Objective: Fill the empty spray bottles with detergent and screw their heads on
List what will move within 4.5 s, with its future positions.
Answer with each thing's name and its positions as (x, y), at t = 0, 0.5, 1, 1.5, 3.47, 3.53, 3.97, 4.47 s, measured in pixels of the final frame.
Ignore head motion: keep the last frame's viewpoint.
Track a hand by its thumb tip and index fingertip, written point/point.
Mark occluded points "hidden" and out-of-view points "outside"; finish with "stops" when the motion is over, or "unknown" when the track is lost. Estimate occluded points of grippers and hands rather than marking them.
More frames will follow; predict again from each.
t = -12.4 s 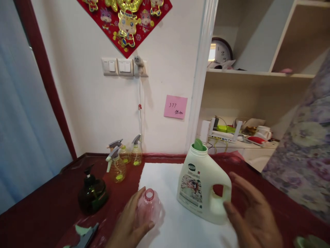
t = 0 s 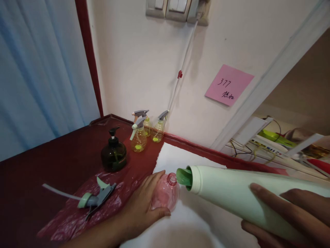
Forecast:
pale green detergent jug: hidden hidden (233, 176) (204, 158) (209, 159) stops
grey and mint trigger spray head: (98, 197) (98, 197) (98, 197) (98, 197) hidden (168, 127) (178, 157) (178, 165)

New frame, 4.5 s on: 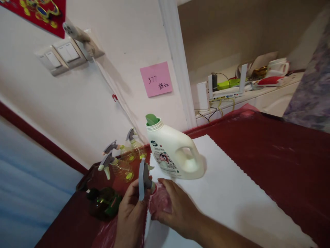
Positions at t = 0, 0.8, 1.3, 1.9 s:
grey and mint trigger spray head: (144, 179) (147, 179) (152, 186) (144, 190)
left hand: (149, 187)/(147, 182) (151, 187)/(150, 180) (155, 188)/(151, 178) (158, 192)/(153, 185)

